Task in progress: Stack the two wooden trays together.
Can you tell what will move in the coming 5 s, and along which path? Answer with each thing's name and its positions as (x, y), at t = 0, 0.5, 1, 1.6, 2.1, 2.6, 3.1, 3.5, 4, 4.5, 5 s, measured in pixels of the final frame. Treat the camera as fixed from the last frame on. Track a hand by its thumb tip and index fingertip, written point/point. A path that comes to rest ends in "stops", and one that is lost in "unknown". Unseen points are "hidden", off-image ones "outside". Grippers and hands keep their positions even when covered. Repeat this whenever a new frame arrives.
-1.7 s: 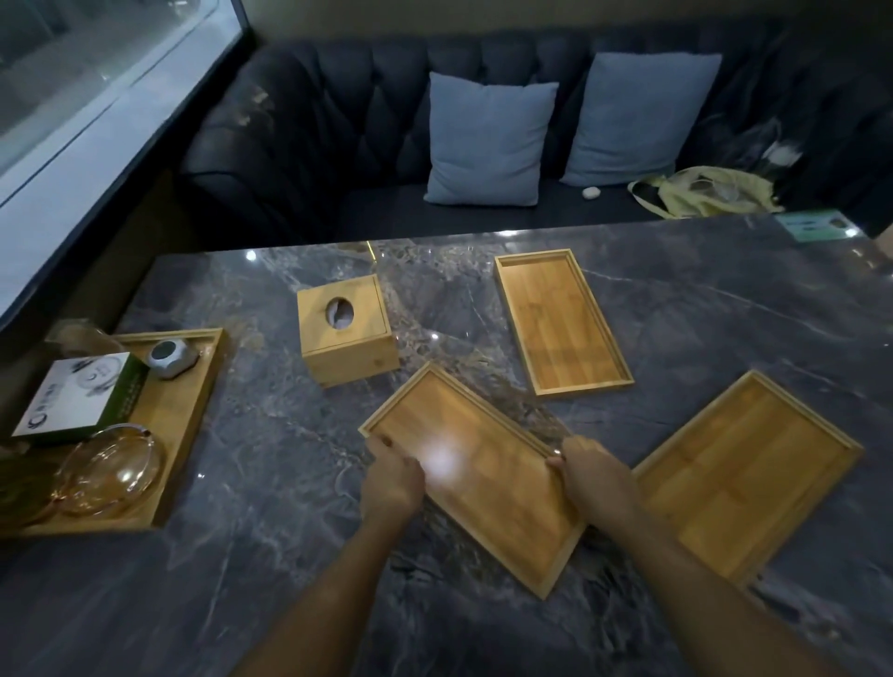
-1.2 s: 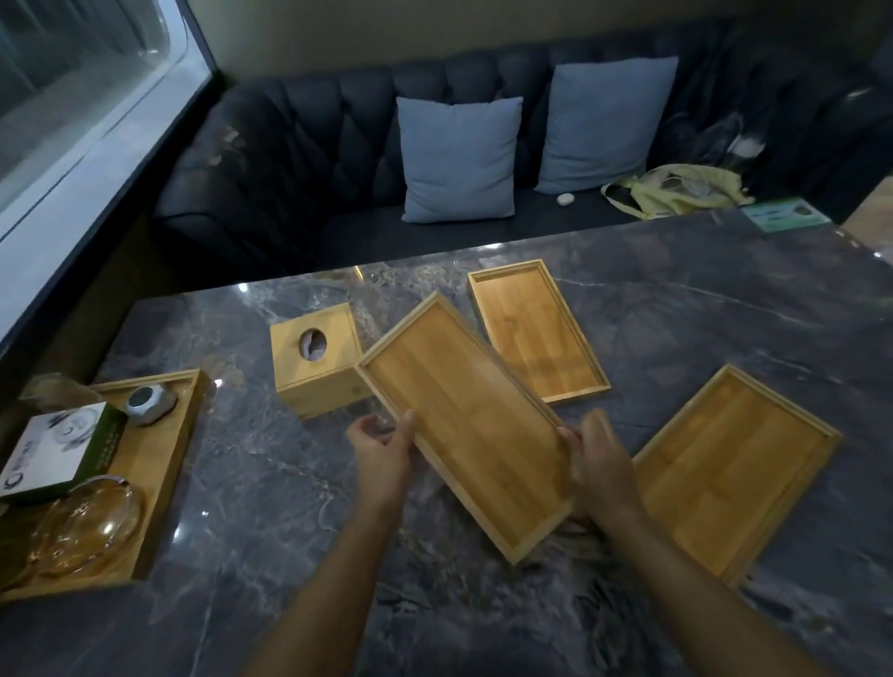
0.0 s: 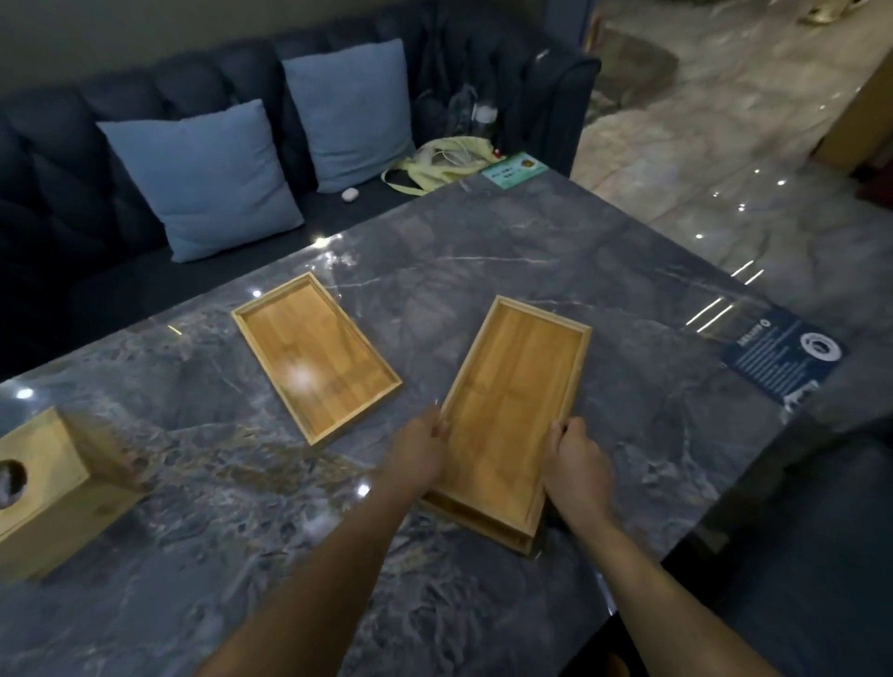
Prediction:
rectangular wooden tray: (511, 408) (509, 418) (466, 402) (472, 402) stops
rectangular wooden tray: (505, 430) (505, 430) (469, 415) (473, 414) (472, 416) (468, 418) hidden hidden hidden hidden hidden
rectangular wooden tray: (315, 355) (315, 355) (315, 355) (315, 355) (315, 355) (315, 355) (306, 352) (298, 354) (369, 355) (482, 390) (473, 398)
left hand: (441, 420)/(453, 421) (439, 443)/(441, 455) (466, 501)/(435, 450) (449, 511)/(448, 488) (439, 515)/(454, 509) (390, 458)/(394, 468) (318, 382)/(333, 396) (273, 388)/(283, 401) (319, 362)/(330, 381) (435, 387)/(422, 413) (432, 394)/(413, 421)
right hand: (558, 418)/(559, 438) (550, 425)/(557, 444) (503, 415)/(520, 387) (553, 494)/(549, 478) (556, 500)/(551, 481) (522, 426)/(525, 416) (331, 390)/(376, 352) (341, 347)/(355, 360) (421, 331)/(422, 350) (532, 374)/(544, 391) (517, 385)/(537, 397)

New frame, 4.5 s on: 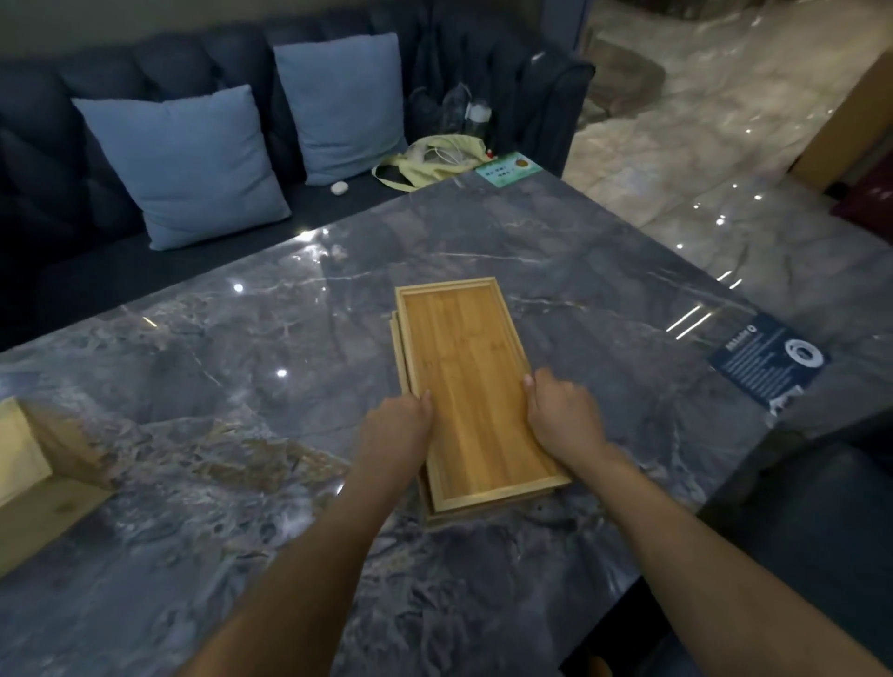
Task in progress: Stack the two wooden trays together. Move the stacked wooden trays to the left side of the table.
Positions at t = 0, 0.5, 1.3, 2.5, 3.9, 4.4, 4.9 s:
rectangular wooden tray: (474, 388) (466, 395) (469, 396) (467, 394) (463, 386) (463, 392) (305, 393)
left hand: (427, 383)/(412, 410) (423, 391)/(403, 418) (438, 516)/(436, 500) (415, 357)/(427, 353) (419, 396)/(408, 383) (411, 394)/(405, 373) (230, 411)/(229, 367)
right hand: (526, 372)/(537, 390) (510, 383)/(529, 396) (546, 495)/(542, 470) (495, 350)/(482, 346) (511, 387)/(497, 372) (505, 371)/(495, 358) (366, 368)/(346, 353)

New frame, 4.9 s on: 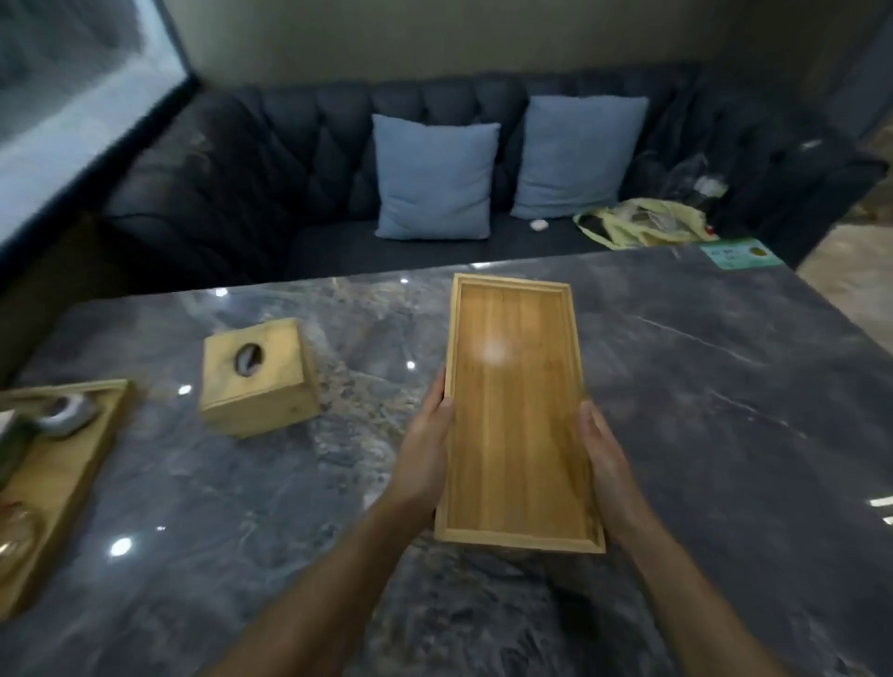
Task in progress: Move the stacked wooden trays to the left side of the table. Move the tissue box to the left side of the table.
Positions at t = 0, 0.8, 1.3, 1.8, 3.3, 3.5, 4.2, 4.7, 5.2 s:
rectangular wooden tray: (516, 405) (74, 513) (142, 521) (153, 505) (133, 468) stops
wooden tissue box: (258, 377) (258, 377) (258, 377) (258, 377) (258, 377) (258, 377) (277, 371) (279, 353) (52, 351)
left hand: (452, 393)/(461, 357) outside (53, 528)/(64, 492) (47, 538)/(91, 540) outside/(43, 590) outside/(46, 603) (216, 358)/(216, 351) (232, 357)/(220, 329) outside
right hand: (579, 407)/(552, 384) (64, 486)/(102, 457) (135, 495)/(175, 466) (161, 490)/(210, 465) (145, 467)/(185, 443) (147, 465)/(189, 445) (290, 345)/(310, 344) (273, 353)/(283, 340) (21, 362)/(52, 332)

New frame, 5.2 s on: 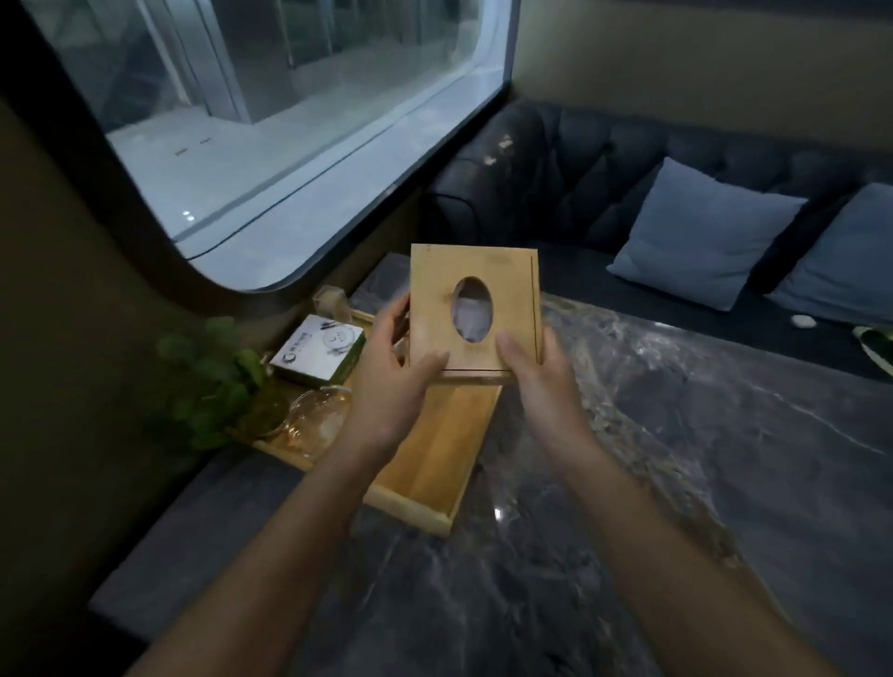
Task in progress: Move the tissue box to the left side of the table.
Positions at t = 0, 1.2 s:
wooden tissue box: (474, 314) (286, 579)
left hand: (451, 348)/(419, 286) (257, 609)/(251, 602)
right hand: (500, 328)/(507, 307) (326, 563)/(338, 569)

